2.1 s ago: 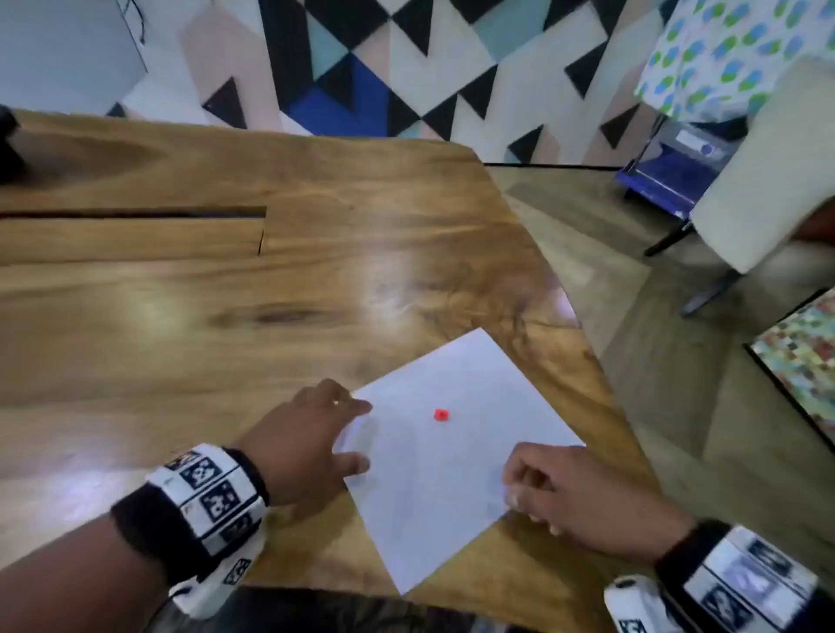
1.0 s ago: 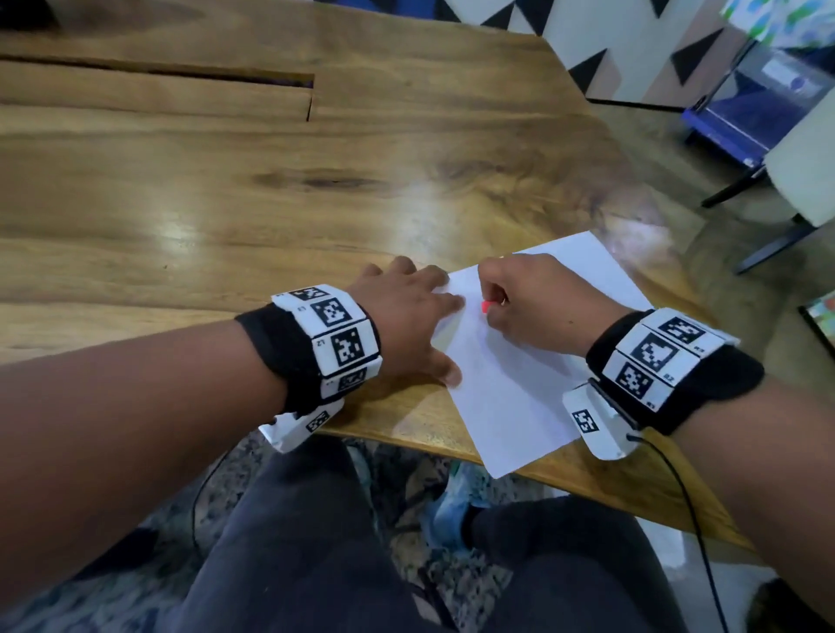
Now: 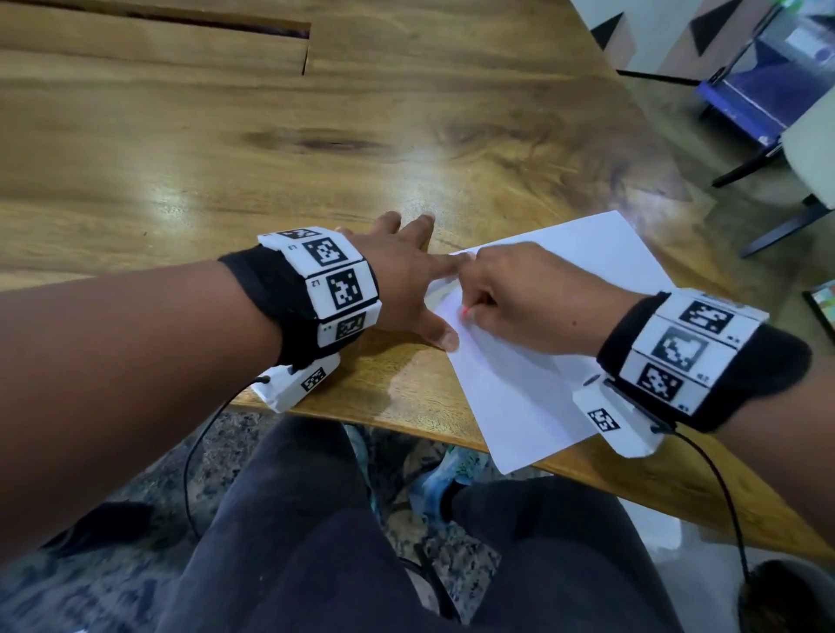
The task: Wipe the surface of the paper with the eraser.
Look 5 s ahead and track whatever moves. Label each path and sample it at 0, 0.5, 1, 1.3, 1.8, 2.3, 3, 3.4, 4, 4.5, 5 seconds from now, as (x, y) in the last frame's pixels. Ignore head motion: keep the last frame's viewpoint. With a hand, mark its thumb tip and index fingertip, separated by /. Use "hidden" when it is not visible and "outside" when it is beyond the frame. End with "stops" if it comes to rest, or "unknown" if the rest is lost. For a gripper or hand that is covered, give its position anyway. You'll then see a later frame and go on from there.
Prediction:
small red eraser: (463, 315) (491, 281) (502, 279) (478, 321) (492, 308) (499, 297) (511, 286) (517, 288) (521, 284) stops
left hand: (460, 345)/(476, 255) (455, 343)/(469, 261) (456, 343)/(465, 259) (458, 345)/(479, 271) (455, 348)/(483, 271) (457, 347)/(479, 273) (465, 343)/(502, 269) (481, 365)/(495, 277) (476, 371)/(492, 274) (475, 366)/(496, 267) (476, 365)/(507, 272)
right hand: (470, 309)/(479, 311) (498, 277)/(501, 283) (508, 273)/(514, 280) (486, 310)/(493, 317) (501, 299)/(506, 307) (507, 291)/(510, 299) (520, 283)/(525, 289) (522, 284)/(529, 291) (529, 279)/(534, 286) (532, 281)/(541, 286) (536, 284)/(542, 290)

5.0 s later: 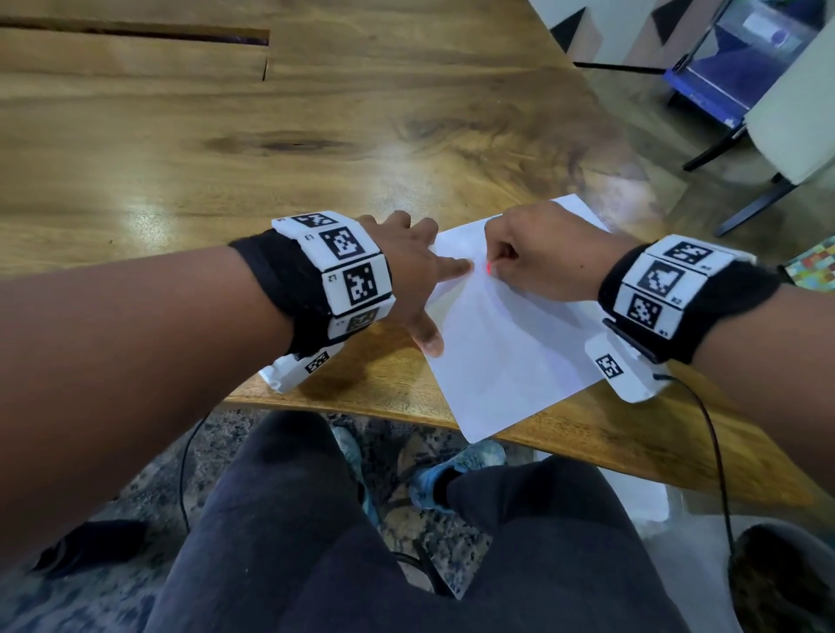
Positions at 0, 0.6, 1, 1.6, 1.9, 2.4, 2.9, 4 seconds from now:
small red eraser: (488, 268) (454, 299) (458, 257) (487, 291) (499, 273) (499, 265) (496, 262) (524, 300)
left hand: (444, 348)/(470, 257) (441, 351)/(434, 251) (443, 349)/(434, 250) (443, 351)/(467, 258) (445, 348)/(480, 258) (445, 351)/(480, 260) (445, 351)/(476, 255) (451, 371)/(485, 261)
right hand: (498, 267)/(503, 272) (462, 293)/(471, 298) (463, 251)/(467, 257) (498, 286)/(504, 292) (505, 270)/(513, 275) (507, 264)/(512, 270) (504, 259)/(508, 266) (534, 299)/(542, 303)

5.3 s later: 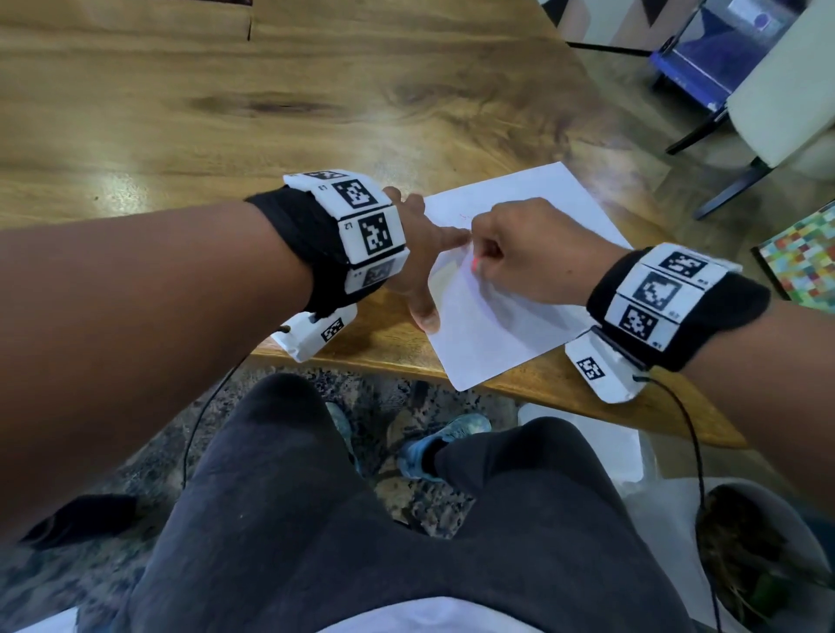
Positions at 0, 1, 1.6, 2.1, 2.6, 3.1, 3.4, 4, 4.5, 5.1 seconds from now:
small red eraser: (474, 265) (459, 304) (496, 268) (511, 273) (516, 285) (514, 302) (518, 287) (501, 344) (492, 349) (565, 279)
white sheet of paper: (504, 269) (501, 251) stops
left hand: (436, 327)/(468, 226) (444, 330)/(459, 225) (453, 330)/(482, 230) (451, 332)/(488, 236) (453, 332)/(488, 233) (464, 348)/(482, 232) (473, 351)/(480, 235) (465, 356)/(474, 245) (464, 355)/(471, 248) (468, 360)/(490, 247)
right hand: (482, 262)/(490, 269) (466, 297)/(470, 305) (504, 260)/(505, 269) (522, 266)/(525, 275) (528, 279)/(528, 289) (522, 295)/(522, 303) (528, 280)/(529, 288) (508, 338)/(511, 346) (499, 346)/(501, 355) (576, 272)/(574, 282)

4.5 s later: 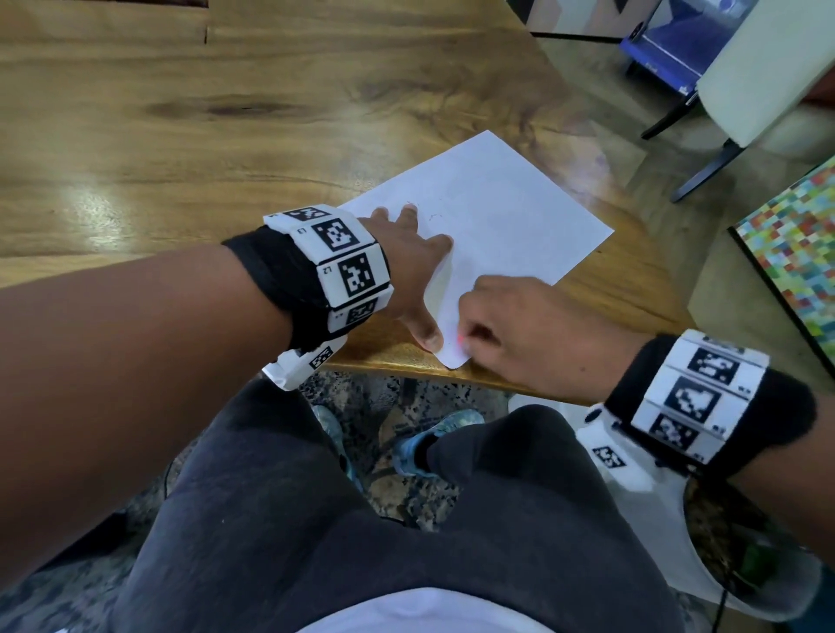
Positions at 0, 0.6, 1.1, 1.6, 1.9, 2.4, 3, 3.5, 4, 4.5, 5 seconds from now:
small red eraser: (461, 341) (532, 268) (499, 277) (494, 276) (463, 312) (489, 306) (475, 293) (465, 285) (439, 280) (441, 225) (444, 217)
white sheet of paper: (467, 241) (465, 244) (464, 254) (463, 254) (462, 255) (457, 274) stops
left hand: (435, 349)/(439, 242) (438, 353)/(457, 239) (436, 341)/(449, 242) (432, 340)/(447, 237) (432, 338)/(444, 223) (407, 353)/(441, 242) (427, 325)/(422, 217) (429, 323)/(414, 212) (428, 322)/(410, 207) (429, 322)/(421, 203) (431, 324)/(425, 205)
right hand: (467, 338)/(471, 346) (542, 260)/(541, 270) (508, 271)/(507, 278) (504, 272)/(505, 282) (475, 302)/(477, 313) (498, 299)/(499, 306) (485, 287)/(490, 293) (473, 280)/(478, 286) (443, 275)/(450, 278) (452, 217)/(453, 223) (456, 210)/(458, 219)

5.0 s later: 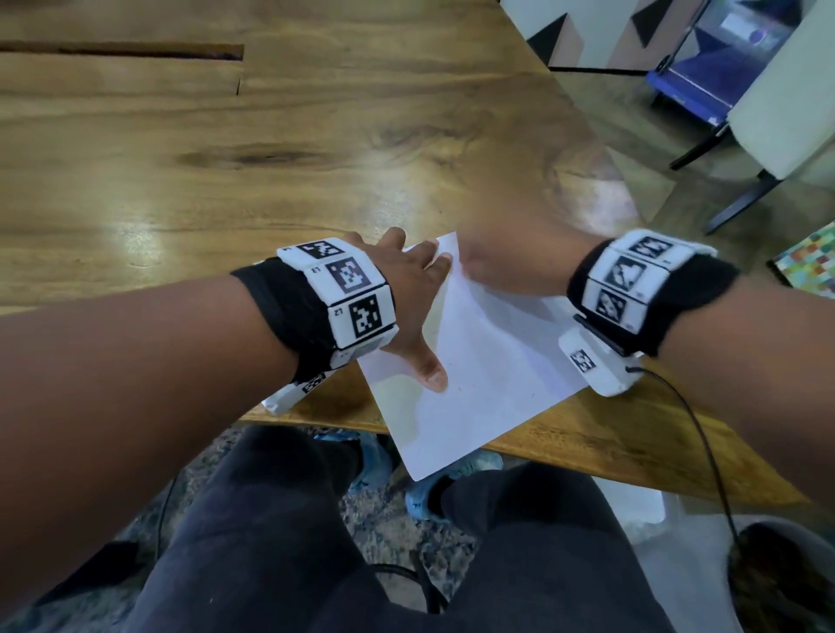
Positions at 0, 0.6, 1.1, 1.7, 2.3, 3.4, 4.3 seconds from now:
small red eraser: (463, 269) (467, 290) (477, 275) (486, 281) (479, 303) (498, 322) (542, 292)
left hand: (446, 383)/(444, 254) (445, 384)/(449, 254) (442, 384)/(454, 255) (443, 386)/(461, 259) (442, 383)/(473, 264) (472, 366)/(487, 263) (481, 385)/(508, 274)
right hand: (476, 262)/(478, 272) (481, 282)/(484, 289) (490, 267)/(493, 275) (497, 271)/(498, 279) (494, 292)/(495, 302) (508, 311)/(518, 317) (553, 284)/(558, 293)

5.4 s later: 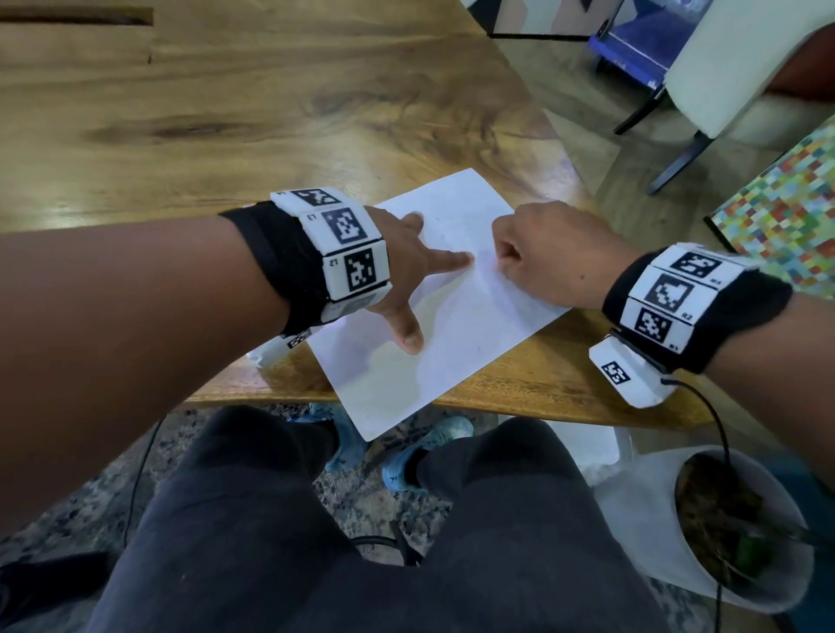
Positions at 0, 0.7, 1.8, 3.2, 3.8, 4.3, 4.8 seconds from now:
small red eraser: (498, 265) (499, 262) (469, 253) (478, 310) (487, 289) (506, 233) (514, 229)
white sheet of paper: (428, 295) (405, 294) stops
left hand: (428, 349)/(471, 248) (439, 346)/(446, 241) (429, 346)/(459, 231) (427, 346)/(464, 232) (454, 341)/(465, 235) stops
right hand: (508, 255)/(513, 264) (507, 249)/(511, 255) (478, 248)/(483, 253) (482, 303)/(496, 307) (494, 281)/(502, 287) (517, 219)/(517, 230) (528, 216)/(524, 231)

